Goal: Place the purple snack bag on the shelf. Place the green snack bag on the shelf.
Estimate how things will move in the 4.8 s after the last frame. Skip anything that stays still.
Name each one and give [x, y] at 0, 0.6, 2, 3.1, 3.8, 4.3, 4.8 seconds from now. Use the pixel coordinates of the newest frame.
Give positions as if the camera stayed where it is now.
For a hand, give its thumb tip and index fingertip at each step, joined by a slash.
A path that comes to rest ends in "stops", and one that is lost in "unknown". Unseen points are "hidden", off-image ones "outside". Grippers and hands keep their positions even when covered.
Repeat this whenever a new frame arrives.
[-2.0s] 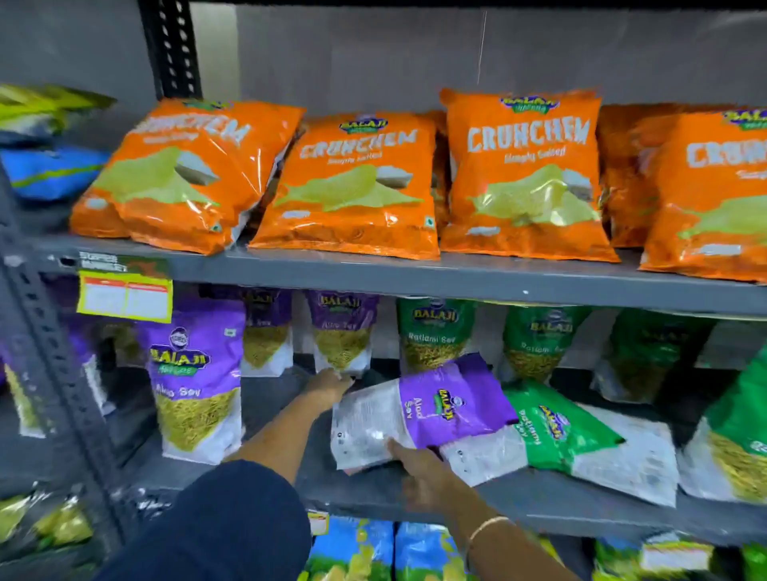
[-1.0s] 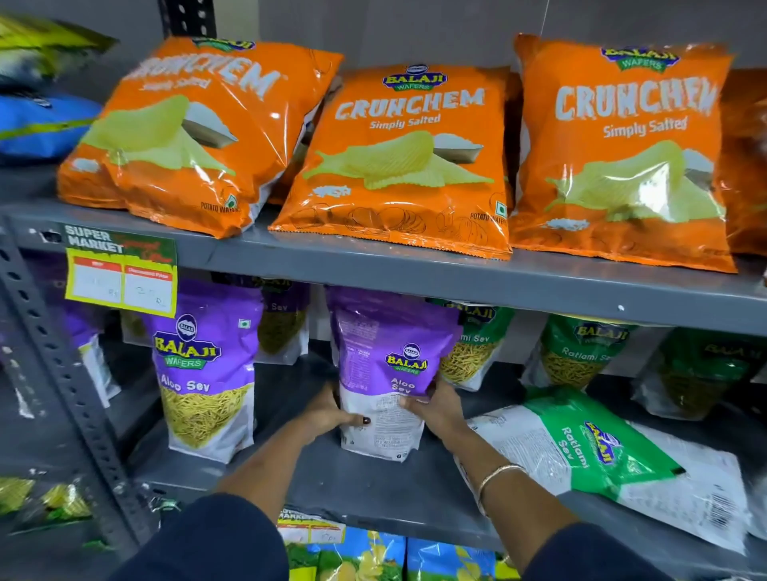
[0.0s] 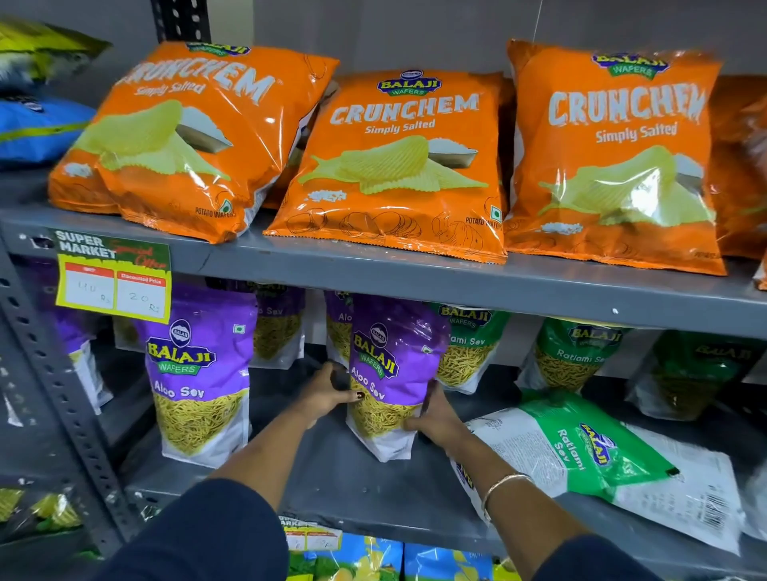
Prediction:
green Ratlami Sev snack bag: [561, 452] [561, 452] [515, 403] [503, 420] [511, 413] [504, 413] [492, 412]
left hand: [356, 400]/[344, 374] [363, 427]/[343, 421] [453, 448]/[458, 424] [461, 455]/[473, 438] [486, 466]/[471, 417] [475, 489]/[445, 474] [628, 480]/[581, 499]
right hand: [402, 429]/[419, 387] [420, 415]/[434, 387] [519, 468]/[545, 443] [506, 490]/[536, 450] [530, 482]/[547, 439] [538, 494]/[540, 445] [664, 432]/[661, 426]

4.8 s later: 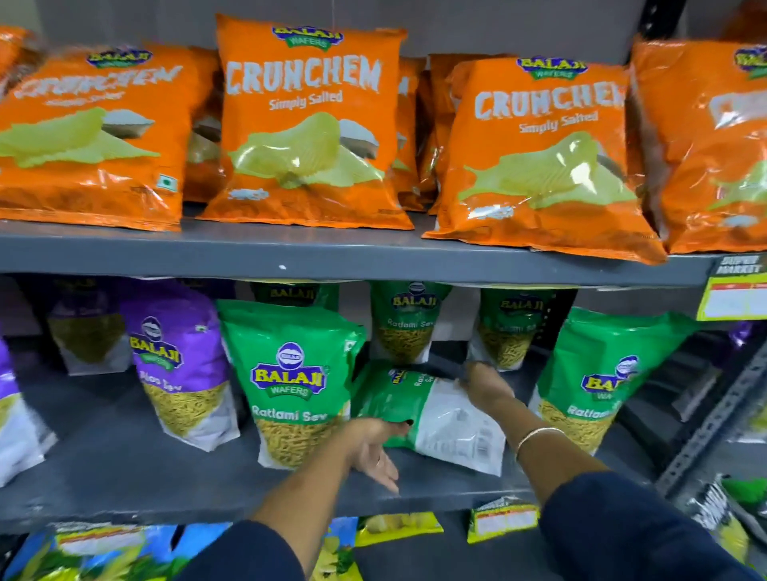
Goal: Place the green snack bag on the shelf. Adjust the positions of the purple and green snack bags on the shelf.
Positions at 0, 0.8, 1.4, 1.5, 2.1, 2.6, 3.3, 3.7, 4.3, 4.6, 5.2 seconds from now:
green Ratlami Sev snack bag: [429, 414] [429, 385] [429, 378] [426, 375] [443, 362] [444, 362] [453, 381] [456, 379] [462, 381] stops
left hand: [413, 427]/[390, 452] [438, 404]/[402, 386] [400, 403]/[394, 385] [423, 405]/[400, 369] [430, 401]/[399, 360] [441, 402]/[406, 358] [437, 442]/[406, 398] [433, 448]/[405, 418] [275, 449]/[261, 409] [293, 443]/[268, 409] [162, 406]/[131, 371]
right hand: [459, 380]/[464, 375] [449, 413]/[445, 390] [454, 403]/[462, 385] [445, 435]/[448, 393] [473, 397]/[475, 372] [469, 332]/[474, 324] [460, 420]/[464, 395] [471, 461]/[480, 463] [298, 458]/[334, 416] [316, 453]/[347, 418] [184, 444]/[218, 415]

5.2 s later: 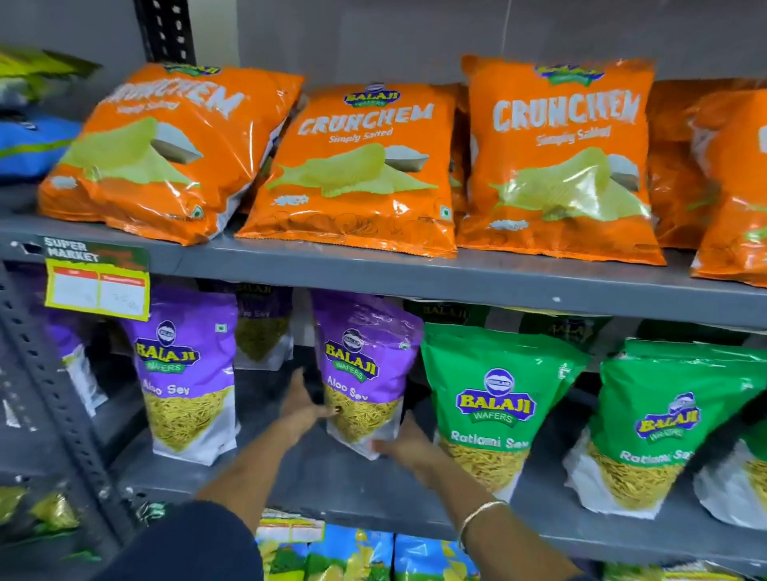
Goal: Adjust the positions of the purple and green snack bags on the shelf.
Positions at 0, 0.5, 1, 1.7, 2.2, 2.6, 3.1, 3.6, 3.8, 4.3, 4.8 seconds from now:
purple Aloo Sev snack bag: [363, 371] [322, 383] [328, 380] [310, 386] stops
green Ratlami Sev snack bag: [494, 410] [494, 410] [494, 410] [494, 410] [476, 414] [465, 418] stops
green Ratlami Sev snack bag: [659, 429] [659, 429] [659, 429] [659, 429] [659, 429] [659, 429] [659, 429] [659, 429] [659, 429] [629, 423] [644, 427]
left hand: [338, 409]/[304, 372] [319, 435]/[299, 393] [319, 445]/[299, 403] [323, 490]/[296, 498] [456, 474]/[430, 421] [448, 478]/[422, 422] [447, 482]/[424, 425] [453, 490]/[415, 438] [454, 517]/[418, 514] [615, 494]/[561, 438] [610, 486]/[553, 430]
right hand: [364, 450]/[382, 425] [322, 395]/[343, 373] [336, 422]/[354, 383] [372, 501]/[387, 491] [481, 481]/[496, 446] [466, 344]/[484, 321] [477, 482]/[495, 467] [483, 490]/[507, 459] [586, 537]/[611, 548] [643, 489]/[647, 447] [680, 355]/[671, 344]

